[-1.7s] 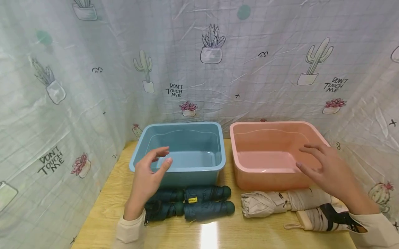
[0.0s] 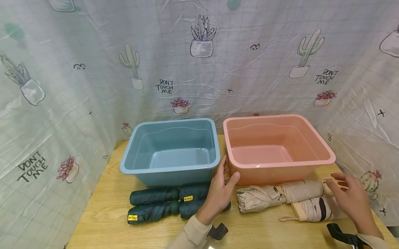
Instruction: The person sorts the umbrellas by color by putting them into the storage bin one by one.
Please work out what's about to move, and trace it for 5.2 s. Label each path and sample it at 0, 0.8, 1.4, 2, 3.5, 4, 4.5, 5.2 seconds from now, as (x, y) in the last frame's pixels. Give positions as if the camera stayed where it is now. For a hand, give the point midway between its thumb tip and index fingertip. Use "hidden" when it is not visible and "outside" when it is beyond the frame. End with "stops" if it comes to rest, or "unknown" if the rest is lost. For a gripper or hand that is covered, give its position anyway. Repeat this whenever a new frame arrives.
beige folded umbrella: (305, 191) (305, 191) (305, 191) (304, 191) (309, 191) (310, 191) (311, 191) (319, 187)
left hand: (231, 164) (232, 155) stops
right hand: (330, 177) (320, 182) (316, 186) (319, 188) (325, 183) (325, 181) (327, 181) (338, 175)

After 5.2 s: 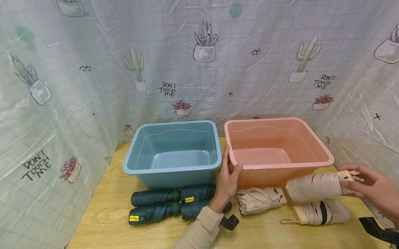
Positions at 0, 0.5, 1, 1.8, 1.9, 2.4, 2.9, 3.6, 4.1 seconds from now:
beige folded umbrella: (318, 187) (321, 182) (320, 171) (305, 145) (301, 142) (286, 133) (275, 131) (257, 135) (248, 139)
right hand: (337, 176) (347, 169) (349, 157) (331, 128) (327, 126) (307, 118) (290, 116) (263, 121) (253, 127)

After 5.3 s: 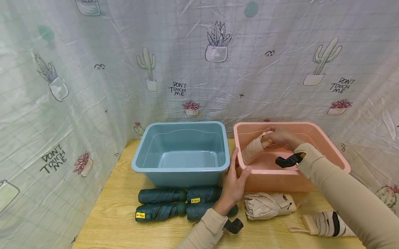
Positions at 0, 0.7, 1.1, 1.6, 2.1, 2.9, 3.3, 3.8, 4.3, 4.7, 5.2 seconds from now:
beige folded umbrella: (256, 148) (262, 152) (263, 153) stops
right hand: (262, 140) (274, 142) (278, 141) (279, 131) (303, 141) (314, 193) (297, 198) (288, 199) (285, 201) stops

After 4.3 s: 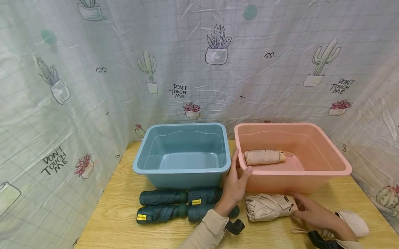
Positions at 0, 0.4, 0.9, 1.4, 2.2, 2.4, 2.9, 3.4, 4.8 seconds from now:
right hand: (286, 201) (286, 205) (286, 202) (287, 197) (288, 201) (289, 201) (290, 199) (297, 198) unknown

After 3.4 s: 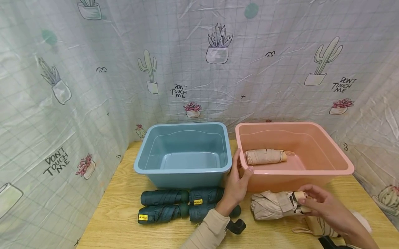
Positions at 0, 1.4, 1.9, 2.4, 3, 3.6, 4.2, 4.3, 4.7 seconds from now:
crumpled beige folded umbrella: (279, 205) hidden hidden hidden (272, 135) (261, 142) (260, 145) (260, 145) (263, 147)

